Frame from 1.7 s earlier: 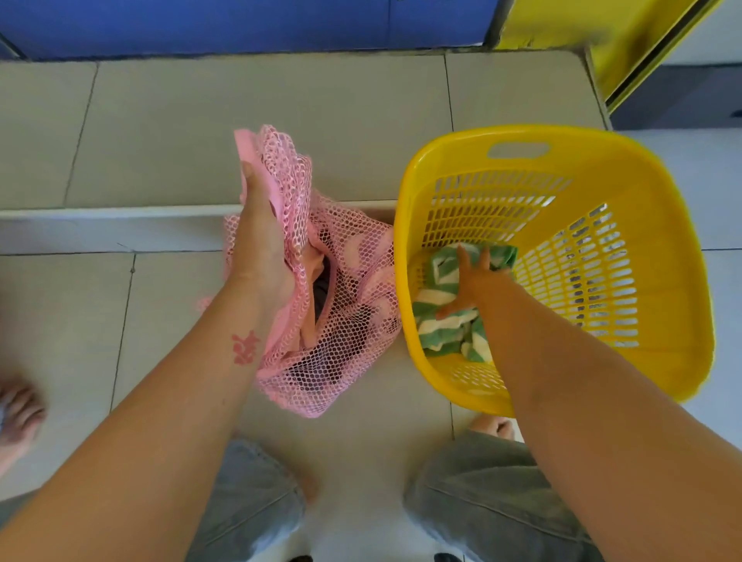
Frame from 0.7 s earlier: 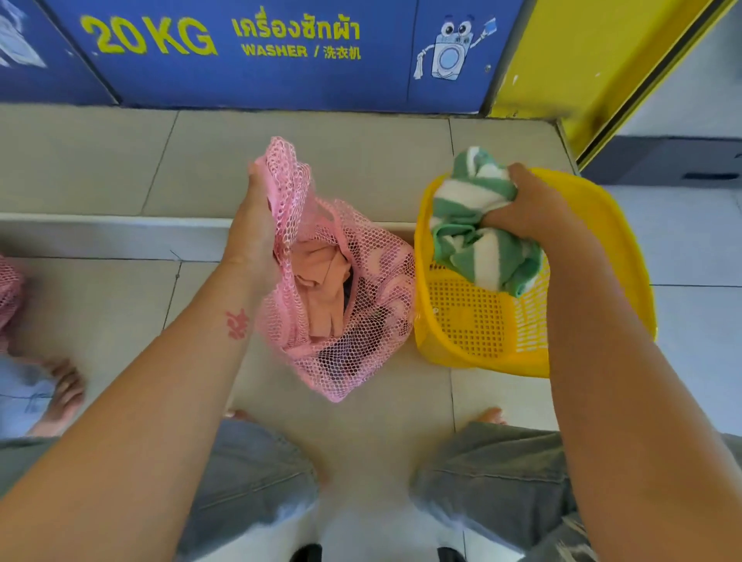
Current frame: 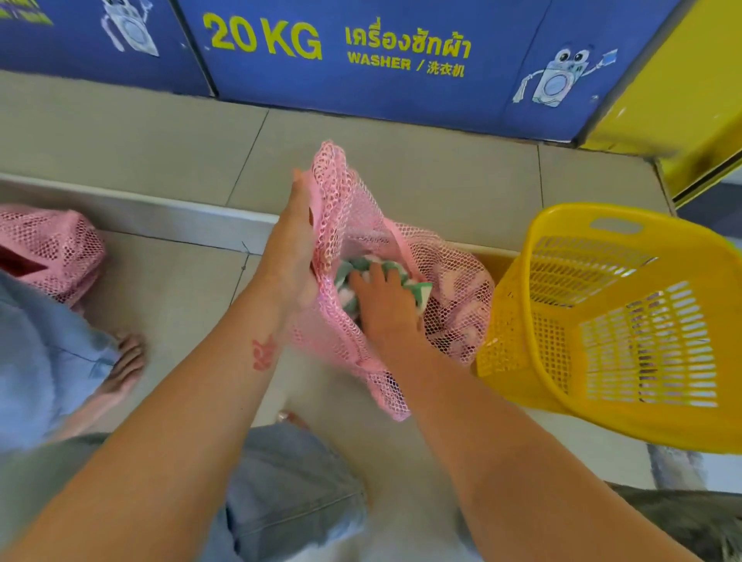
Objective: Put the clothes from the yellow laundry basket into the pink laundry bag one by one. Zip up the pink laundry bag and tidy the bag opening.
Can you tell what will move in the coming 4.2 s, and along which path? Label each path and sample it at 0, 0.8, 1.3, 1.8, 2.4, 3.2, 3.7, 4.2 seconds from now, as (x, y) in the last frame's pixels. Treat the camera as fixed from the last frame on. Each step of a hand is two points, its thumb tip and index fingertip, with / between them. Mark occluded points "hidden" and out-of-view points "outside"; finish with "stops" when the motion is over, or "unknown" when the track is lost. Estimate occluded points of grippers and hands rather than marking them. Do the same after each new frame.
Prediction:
green and white striped towel: (377, 285) (368, 283) (361, 289) (359, 304) stops
pink mesh laundry bag: (386, 290) (388, 297) (385, 296) (379, 304) (404, 316) (398, 318) stops
left hand: (305, 169)/(339, 178) (314, 183)/(332, 189) (300, 177)/(329, 184) (300, 188)/(335, 194) (391, 251)/(380, 258) (405, 192)/(404, 209) (398, 199)/(403, 220) (396, 196)/(397, 225)
right hand: (369, 316)/(358, 272) (340, 301)/(356, 262) (350, 307)/(366, 270) (405, 223)/(404, 220) (449, 202)/(441, 203) (445, 199)/(438, 190) (415, 215)/(413, 212) (424, 212)/(418, 222)

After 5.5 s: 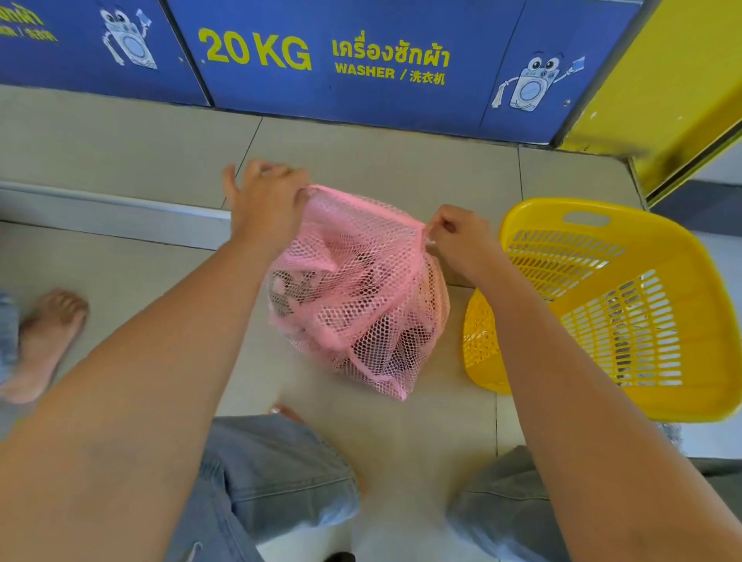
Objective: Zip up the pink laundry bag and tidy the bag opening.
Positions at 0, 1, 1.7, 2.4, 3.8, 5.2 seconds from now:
pink mesh laundry bag: (359, 290) (368, 304) (365, 303) (366, 295) (354, 309) (352, 289)
left hand: (308, 186)/(303, 191) (375, 216)/(383, 215) (389, 252)/(383, 247) (346, 178)/(346, 183) (311, 247)/(318, 250) (317, 263)/(314, 259)
right hand: (438, 227)/(433, 236) (396, 221)/(395, 228) (407, 221)/(399, 224) (409, 225)/(412, 229) (378, 303)/(389, 310) (392, 261)/(418, 249)

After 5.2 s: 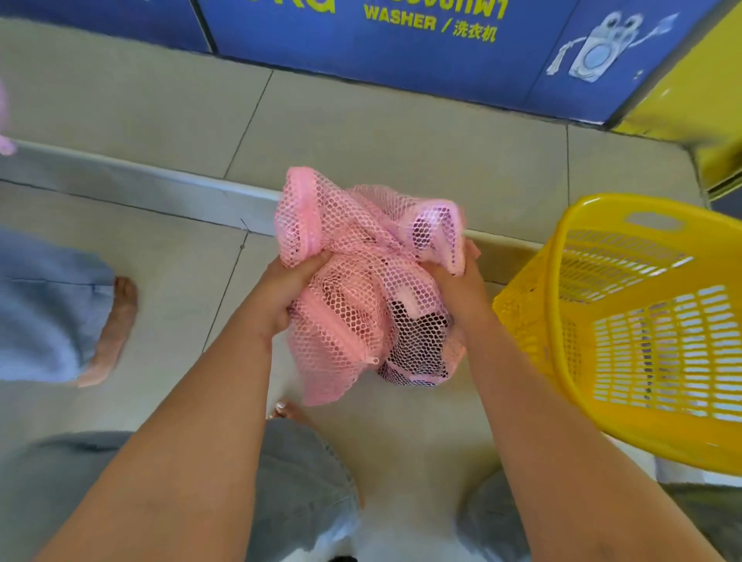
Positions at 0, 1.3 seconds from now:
pink mesh laundry bag: (371, 284) (417, 91)
left hand: (333, 253)/(329, 247) (364, 68)/(312, 21)
right hand: (420, 256)/(449, 242) (477, 68)/(532, 33)

